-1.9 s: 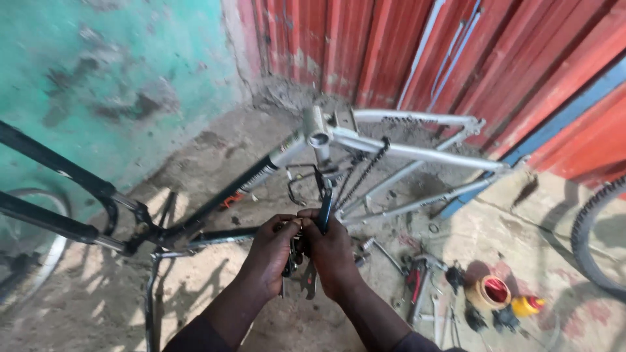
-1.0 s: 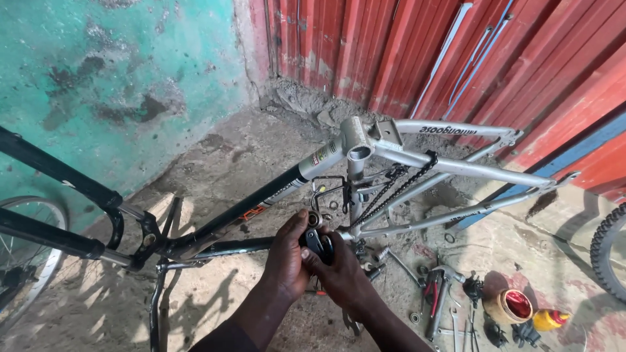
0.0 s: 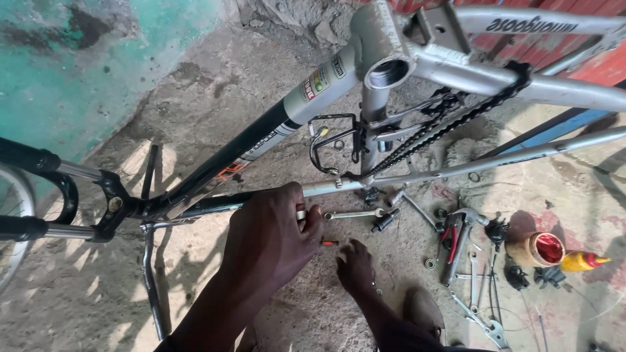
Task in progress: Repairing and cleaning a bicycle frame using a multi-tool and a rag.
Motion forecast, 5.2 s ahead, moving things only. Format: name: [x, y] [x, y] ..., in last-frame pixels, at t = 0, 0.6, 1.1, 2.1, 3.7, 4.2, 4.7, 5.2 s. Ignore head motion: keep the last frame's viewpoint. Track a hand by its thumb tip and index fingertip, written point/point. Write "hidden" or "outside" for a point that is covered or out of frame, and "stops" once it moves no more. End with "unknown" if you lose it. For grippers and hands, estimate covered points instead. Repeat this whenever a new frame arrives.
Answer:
black folding multi-tool: hidden hidden [373, 300] [373, 300] hidden hidden [348, 281] [362, 262]
small round metal bearing: [300, 212] hidden hidden [325, 223] hidden hidden hidden hidden
black cylindrical crank tool: [384, 221] [384, 221] [395, 220] [400, 240] [401, 245] stops
left hand: [312, 210]/[295, 208] [312, 221]/[302, 211] [326, 242]/[322, 238] [320, 227]/[320, 223] [323, 220]/[309, 209] [320, 170]/[312, 147] [316, 155]/[327, 158] [333, 152]/[307, 126]
right hand: [337, 259]/[340, 252] [355, 278]/[358, 275] [374, 238]/[376, 226] [385, 326]/[388, 317] unknown

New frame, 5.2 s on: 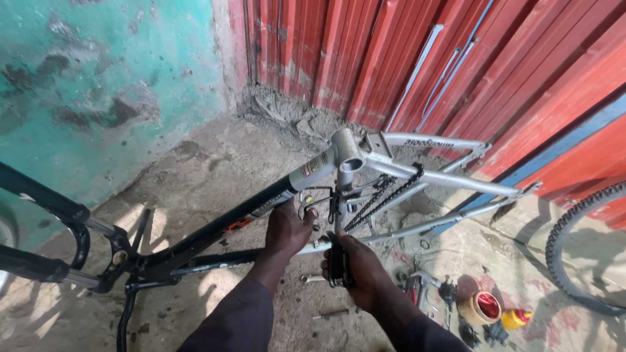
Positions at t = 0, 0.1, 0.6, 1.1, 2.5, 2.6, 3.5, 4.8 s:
black folding multi-tool: [336, 264] [344, 258] [353, 250] [378, 226] [374, 216] [374, 217] [373, 219] [373, 213]
small round metal bearing: hidden hidden hidden [339, 220] hidden hidden hidden [352, 217]
left hand: [311, 213]/[293, 195] [312, 212]/[297, 193] [310, 213]/[297, 196] [341, 222]/[342, 219] [360, 218]/[360, 209] [361, 218]/[359, 211] [358, 223]/[356, 210] [346, 214]/[346, 211]
right hand: [340, 234]/[325, 240] [351, 226]/[336, 240] [359, 222]/[347, 227] [369, 219]/[373, 217] [372, 198]/[365, 210] [372, 198]/[365, 206] [369, 200]/[366, 211] [361, 208]/[363, 207]

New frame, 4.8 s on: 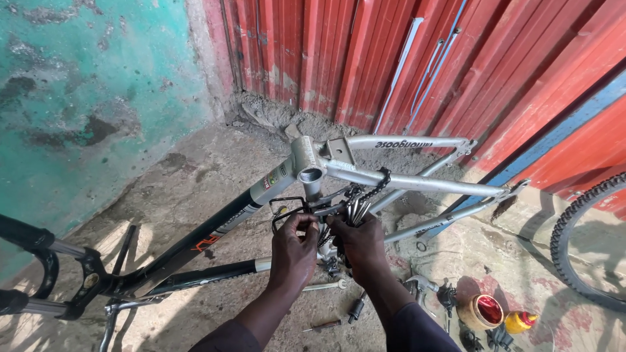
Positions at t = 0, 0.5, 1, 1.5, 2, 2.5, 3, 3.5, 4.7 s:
black folding multi-tool: [348, 223] [347, 226] [347, 228] [346, 231] [345, 234] [345, 234] [347, 231] [346, 234] [337, 275]
left hand: [315, 227]/[316, 224] [327, 240]/[326, 219] [324, 239]/[323, 225] [324, 239]/[325, 222] [322, 237]/[327, 217] [321, 239]/[326, 217] [321, 239]/[325, 218] [319, 239]/[326, 217] [321, 239]/[321, 264]
right hand: [331, 220]/[335, 218] [339, 211]/[335, 222] [337, 210]/[333, 224] [339, 213]/[336, 225] [339, 212]/[340, 222] [334, 215]/[335, 223] [338, 214]/[339, 221] [338, 221]/[338, 217] [330, 226]/[314, 263]

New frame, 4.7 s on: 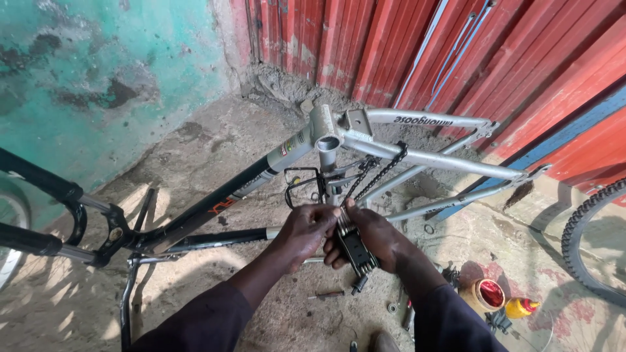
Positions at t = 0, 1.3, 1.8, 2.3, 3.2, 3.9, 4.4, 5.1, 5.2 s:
black folding multi-tool: [354, 244] [330, 233] [335, 290] [338, 328] stops
small orange-handled screwdriver: [328, 294] [328, 294] [328, 294] [321, 293] hidden hidden hidden outside outside
dark red rag: hidden hidden hidden hidden hidden hidden outside [304, 270] [288, 282]
left hand: [340, 210]/[339, 234] [313, 212]/[316, 219] [303, 280]/[307, 281] [282, 266]/[283, 269] [262, 285]/[264, 284] [272, 291]/[275, 288] outside [290, 337]/[284, 346] [283, 292]/[292, 315]
right hand: [350, 198]/[332, 233] [321, 258]/[333, 223] [337, 327]/[346, 314] [338, 293]/[341, 292] [292, 338]/[294, 333] [303, 307]/[302, 307] outside [310, 288]/[307, 283] [286, 319]/[298, 321]

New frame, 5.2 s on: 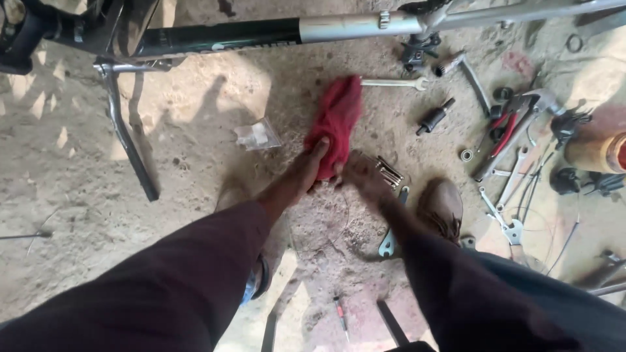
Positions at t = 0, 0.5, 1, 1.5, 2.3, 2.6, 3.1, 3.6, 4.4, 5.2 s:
dark red rag: [335, 125] [328, 209] [327, 195] [381, 163] [373, 193] stops
red plastic bucket: hidden [556, 289] [531, 256] [544, 246] [571, 225] [436, 165] [297, 158] [327, 157] stops
yellow toothbrush: hidden hidden hidden hidden [534, 228] [534, 228] [534, 228] [312, 141] hidden hidden
left hand: [325, 137]/[334, 166] [319, 245]/[308, 235] [317, 227]/[306, 216] [387, 177]/[354, 182] [398, 203]/[378, 220] [270, 154]/[286, 148] [237, 94]/[256, 85] [252, 99]/[261, 77] [257, 91]/[265, 75] [281, 106]/[285, 99]
right hand: [327, 173]/[342, 178] [341, 276]/[338, 278] [324, 282]/[328, 282] [423, 197]/[420, 155] [574, 168]/[548, 162] [458, 117]/[458, 96] [335, 157]/[339, 165] [332, 145]/[333, 138] [339, 148]/[342, 128] [345, 178]/[337, 183]

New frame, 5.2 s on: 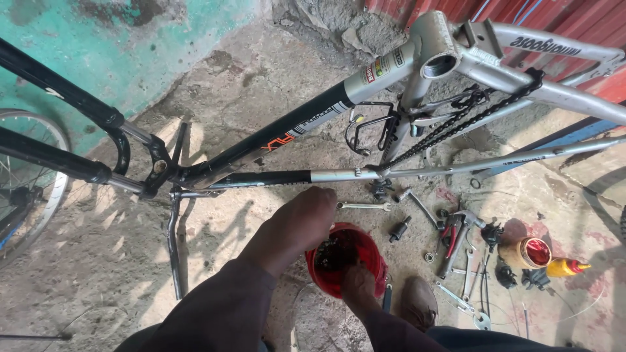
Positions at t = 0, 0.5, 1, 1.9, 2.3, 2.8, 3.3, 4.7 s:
small round metal bearing: hidden [323, 199] [332, 190] [354, 189] [352, 189] [362, 188] [363, 184] [347, 176]
yellow toothbrush: hidden [346, 240] [383, 196] [379, 189] [373, 195] [370, 194] [375, 192] [354, 185]
left hand: [321, 214]/[323, 210] [329, 205]/[330, 198] [331, 189]/[335, 191] [352, 191]/[351, 183] [350, 188]/[351, 184] [365, 194]/[366, 186] [366, 191]/[367, 182] [346, 180]/[347, 167]
right hand: [352, 270]/[346, 275] [360, 250]/[365, 248] [433, 220]/[412, 199] [430, 209]/[413, 200] [427, 214]/[412, 199] [428, 215]/[402, 190] [437, 211]/[405, 188] [414, 222]/[390, 189]

